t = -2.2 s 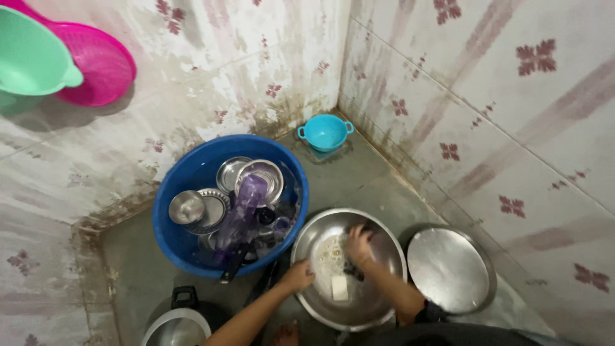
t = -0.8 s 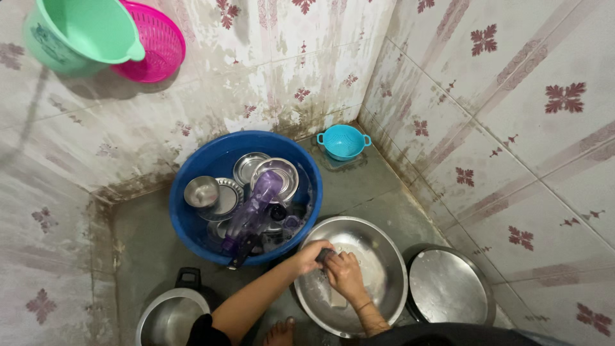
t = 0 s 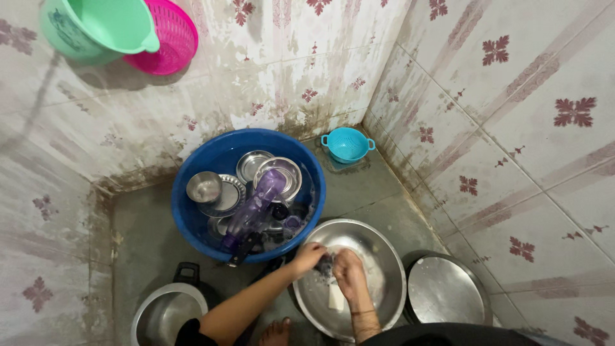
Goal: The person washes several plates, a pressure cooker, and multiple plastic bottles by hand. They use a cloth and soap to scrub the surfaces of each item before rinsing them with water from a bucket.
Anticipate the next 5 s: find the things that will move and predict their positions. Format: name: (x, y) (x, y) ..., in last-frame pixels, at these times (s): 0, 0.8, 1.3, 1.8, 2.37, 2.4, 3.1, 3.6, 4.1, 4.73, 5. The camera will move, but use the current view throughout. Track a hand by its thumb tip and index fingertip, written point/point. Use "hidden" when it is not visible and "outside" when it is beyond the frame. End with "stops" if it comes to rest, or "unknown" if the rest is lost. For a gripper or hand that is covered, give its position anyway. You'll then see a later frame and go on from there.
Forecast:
dark translucent plastic bottle: hidden hidden hidden hidden hidden hidden hidden hidden (365, 291) (317, 267) (319, 259)
dark scrubbing cloth: (326, 264) (334, 250) (333, 267) (329, 257) (324, 269) (324, 270) (333, 266) (333, 266) (338, 266) (343, 266) (355, 258)
small black bottle cap: hidden hidden (331, 257) (327, 254) (325, 243) (324, 240) hidden hidden hidden hidden hidden
left hand: (328, 247)/(329, 252) (322, 237)/(335, 241) (329, 253)/(330, 248) (335, 255)/(327, 249) (329, 244)/(323, 230) (329, 242)/(322, 227) (315, 252)/(319, 238) (319, 269)/(326, 262) (368, 289)/(370, 271) (337, 257)/(332, 247) (330, 250)/(325, 241)
right hand: (342, 250)/(347, 259) (328, 240)/(330, 242) (337, 252)/(331, 249) (342, 253)/(335, 247) (334, 244)/(323, 242) (336, 236)/(323, 238) (415, 341)/(414, 337) outside (344, 258)/(346, 260) (332, 271)/(338, 253) (347, 258)/(362, 247)

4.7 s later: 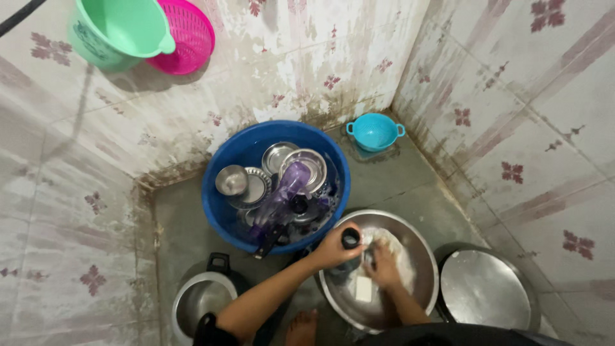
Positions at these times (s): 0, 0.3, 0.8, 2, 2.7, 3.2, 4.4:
dark translucent plastic bottle: (343, 258) (345, 249) (359, 257) (353, 243) (352, 254) (371, 257) (403, 225)
dark scrubbing cloth: (371, 257) (384, 249) (403, 238) (391, 302) (368, 282) stops
left hand: (365, 247)/(359, 238) (357, 240)/(351, 231) (378, 249)/(377, 237) (366, 232)/(367, 223) (375, 232)/(367, 220) (388, 231)/(381, 212) (338, 212)/(344, 212)
right hand: (361, 261)/(366, 243) (376, 248)/(392, 237) (421, 221)/(406, 225) (391, 253)/(393, 254) (384, 191)/(384, 205) (391, 220)/(379, 211) (457, 234)/(447, 224)

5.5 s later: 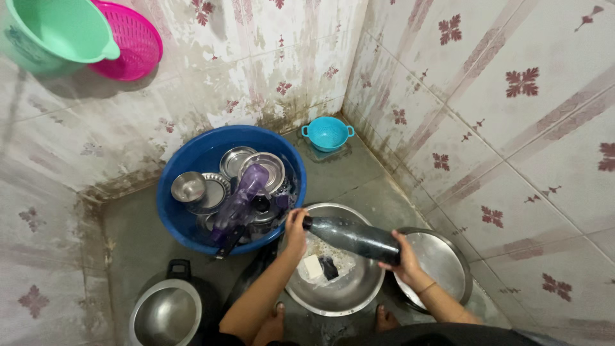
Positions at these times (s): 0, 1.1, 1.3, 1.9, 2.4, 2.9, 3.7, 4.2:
dark translucent plastic bottle: (354, 239) (346, 219) (354, 199) (374, 246) (378, 229) (379, 247) (382, 233) (399, 244)
dark scrubbing cloth: (329, 267) (376, 194) (392, 152) (418, 207) (435, 195) (431, 208) (428, 196) (440, 209)
left hand: (303, 209)/(304, 209) (363, 195)/(350, 170) (381, 158)/(355, 129) (396, 243)/(372, 186) (387, 251)/(388, 198) (393, 263)/(393, 203) (396, 245)/(379, 195) (412, 255)/(397, 198)
right hand: (394, 232)/(384, 237) (373, 182)/(376, 180) (378, 145)/(388, 131) (406, 188)/(421, 181) (433, 173)/(437, 170) (430, 184)/(434, 179) (439, 186)/(429, 168) (421, 185)/(423, 187)

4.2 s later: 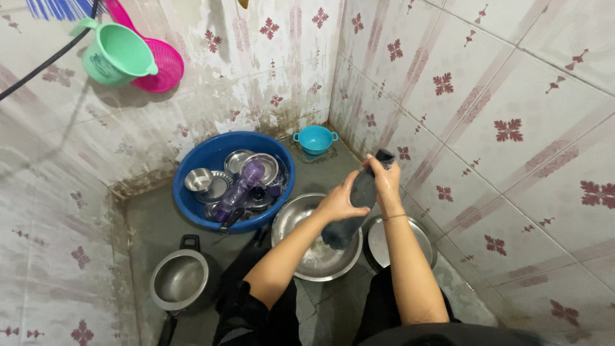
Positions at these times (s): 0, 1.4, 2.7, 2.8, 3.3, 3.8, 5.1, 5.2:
dark translucent plastic bottle: (356, 204) (334, 203) (319, 198) (322, 199) (310, 190) (328, 176) (322, 209) (322, 205)
dark scrubbing cloth: (376, 166) (346, 183) (328, 195) (330, 195) (332, 198) (376, 175) (331, 193) (330, 190)
left hand: (365, 211)/(355, 170) (352, 202)/(344, 170) (311, 157)/(310, 156) (312, 158)/(311, 157) (295, 153)/(291, 149) (288, 151)/(298, 153) (312, 162)/(312, 159) (315, 157)/(315, 156)
right hand: (369, 157)/(372, 159) (344, 167)/(350, 159) (331, 174)/(319, 187) (333, 175)/(322, 189) (332, 184)/(324, 195) (395, 162)/(370, 169) (315, 205)/(318, 183) (313, 203)/(322, 178)

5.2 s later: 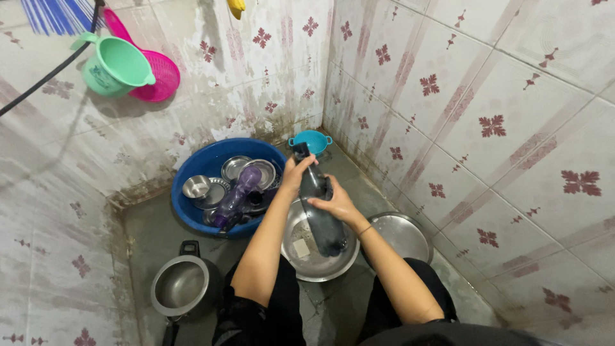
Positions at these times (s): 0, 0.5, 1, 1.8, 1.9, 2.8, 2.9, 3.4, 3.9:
dark translucent plastic bottle: (320, 204) (329, 188) (311, 198) (306, 179) (298, 178) (308, 186) (305, 186) (314, 166) (328, 178)
dark scrubbing cloth: (327, 188) (336, 178) (318, 190) (326, 191) (327, 192) (345, 206) (344, 205) (356, 177) hidden
left hand: (311, 157)/(311, 157) (329, 169)/(322, 151) (297, 158)/(293, 159) (279, 152)/(269, 155) (274, 150)/(265, 151) (276, 149)/(275, 152) (271, 150)/(272, 153) (293, 150)/(300, 151) (325, 172)/(330, 172)
right hand: (311, 202)/(319, 178) (317, 190)/(341, 161) (306, 202)/(314, 179) (325, 174)/(326, 171) (330, 174)/(331, 177) (340, 188)/(334, 194) (343, 185)/(339, 190) (355, 164)/(355, 163) (344, 166)/(343, 162)

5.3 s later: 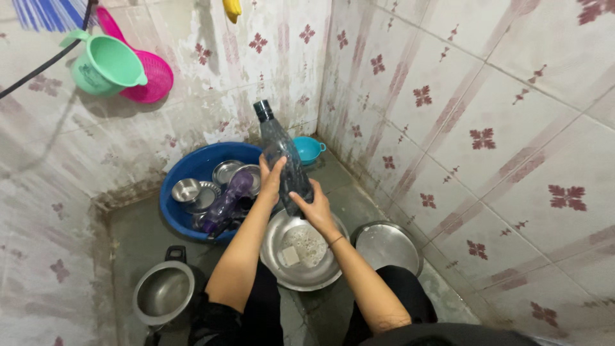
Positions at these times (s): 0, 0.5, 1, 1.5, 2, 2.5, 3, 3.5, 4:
dark translucent plastic bottle: (283, 161) (339, 215) (341, 214) (329, 209) (317, 212) (301, 216) (298, 210) (298, 212) (286, 223)
dark scrubbing cloth: (304, 194) (359, 178) (359, 179) (359, 179) (359, 180) (348, 193) (336, 207) (336, 198) (322, 250)
left hand: (284, 159)/(270, 148) (346, 220)/(344, 182) (349, 225)/(338, 179) (342, 215)/(328, 179) (345, 209)/(338, 189) (345, 214)/(342, 199) (339, 209)/(335, 196) (336, 205)/(329, 193) (329, 205)/(326, 191)
right hand: (292, 194)/(307, 180) (355, 164)/(359, 163) (343, 175)/(345, 170) (330, 176)/(335, 173) (385, 165)/(361, 166) (324, 182)/(323, 185) (328, 175)/(318, 182) (335, 174)/(332, 182) (304, 189)/(307, 170)

